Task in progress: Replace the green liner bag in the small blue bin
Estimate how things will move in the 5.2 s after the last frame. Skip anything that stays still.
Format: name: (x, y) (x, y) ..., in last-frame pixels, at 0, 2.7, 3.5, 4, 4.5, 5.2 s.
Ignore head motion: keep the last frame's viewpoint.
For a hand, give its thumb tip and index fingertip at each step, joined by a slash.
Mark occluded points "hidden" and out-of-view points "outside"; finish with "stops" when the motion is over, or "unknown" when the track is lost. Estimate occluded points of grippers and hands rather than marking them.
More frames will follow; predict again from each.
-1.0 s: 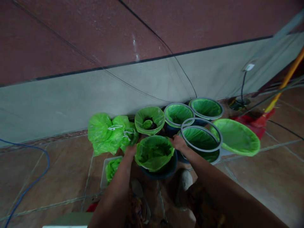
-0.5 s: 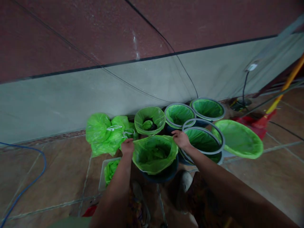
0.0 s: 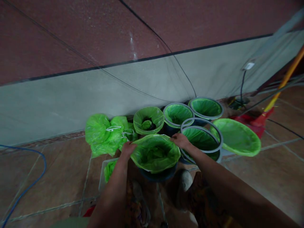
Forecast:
left hand: (135, 146)/(135, 145) (128, 146)/(131, 150) unknown
right hand: (171, 139)/(171, 139) (175, 139)/(173, 141) (172, 144)/(175, 139) (181, 141)/(178, 141) (178, 141)/(184, 145) (180, 137)/(181, 140)

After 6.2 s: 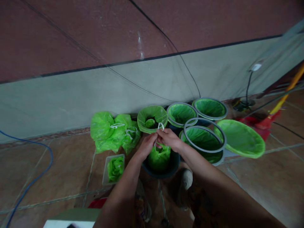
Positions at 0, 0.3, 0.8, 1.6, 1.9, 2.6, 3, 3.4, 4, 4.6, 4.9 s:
filled green drawstring bag: (159, 158) (160, 155) (159, 148) (161, 157) (159, 161) (159, 157) (160, 155) (160, 155) (157, 155) (160, 155) (161, 156)
left hand: (157, 135)/(163, 137) (156, 139)/(159, 143) (170, 151)/(171, 155) (157, 146)/(161, 146) (161, 148)/(164, 150) (157, 140)/(161, 137) (158, 139)/(162, 137) (157, 139)/(159, 138) (148, 142)/(148, 147) (162, 141)/(160, 141) (159, 140)/(160, 143)

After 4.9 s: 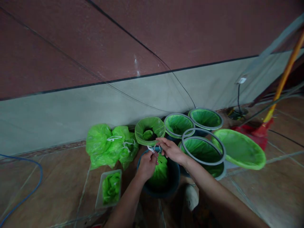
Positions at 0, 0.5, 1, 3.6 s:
right hand: (158, 145)/(154, 143) (159, 155)/(158, 158) (158, 160)/(160, 164) (154, 177)/(147, 154)

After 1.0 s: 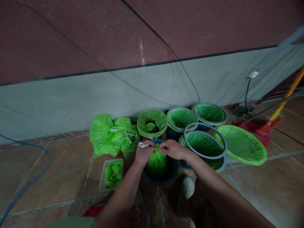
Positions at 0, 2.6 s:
right hand: (160, 151)/(162, 155) (156, 165)/(150, 144)

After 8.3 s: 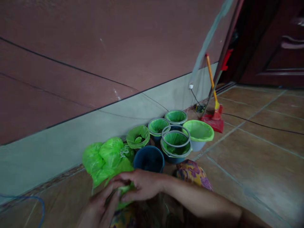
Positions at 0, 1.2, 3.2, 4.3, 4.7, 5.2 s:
empty green liner bag: (119, 192) (143, 218) (140, 168) (140, 207) (140, 227) outside
right hand: (122, 203)/(113, 189) (155, 173)/(144, 155) (187, 173)/(181, 165) unknown

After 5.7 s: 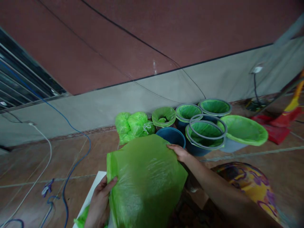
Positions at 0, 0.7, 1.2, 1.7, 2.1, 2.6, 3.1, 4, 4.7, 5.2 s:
empty green liner bag: (145, 181) (149, 155) (150, 144) (155, 157) (155, 156) (160, 167) (154, 136) (170, 141) stops
left hand: (120, 180)/(118, 173) (107, 148)/(104, 139) (106, 143)/(108, 140) (98, 138)/(96, 139) (111, 138)/(110, 141) (127, 170)/(127, 161) (142, 134)/(135, 125) (165, 141)/(167, 137) (158, 138)/(149, 135) (150, 140)/(149, 136)

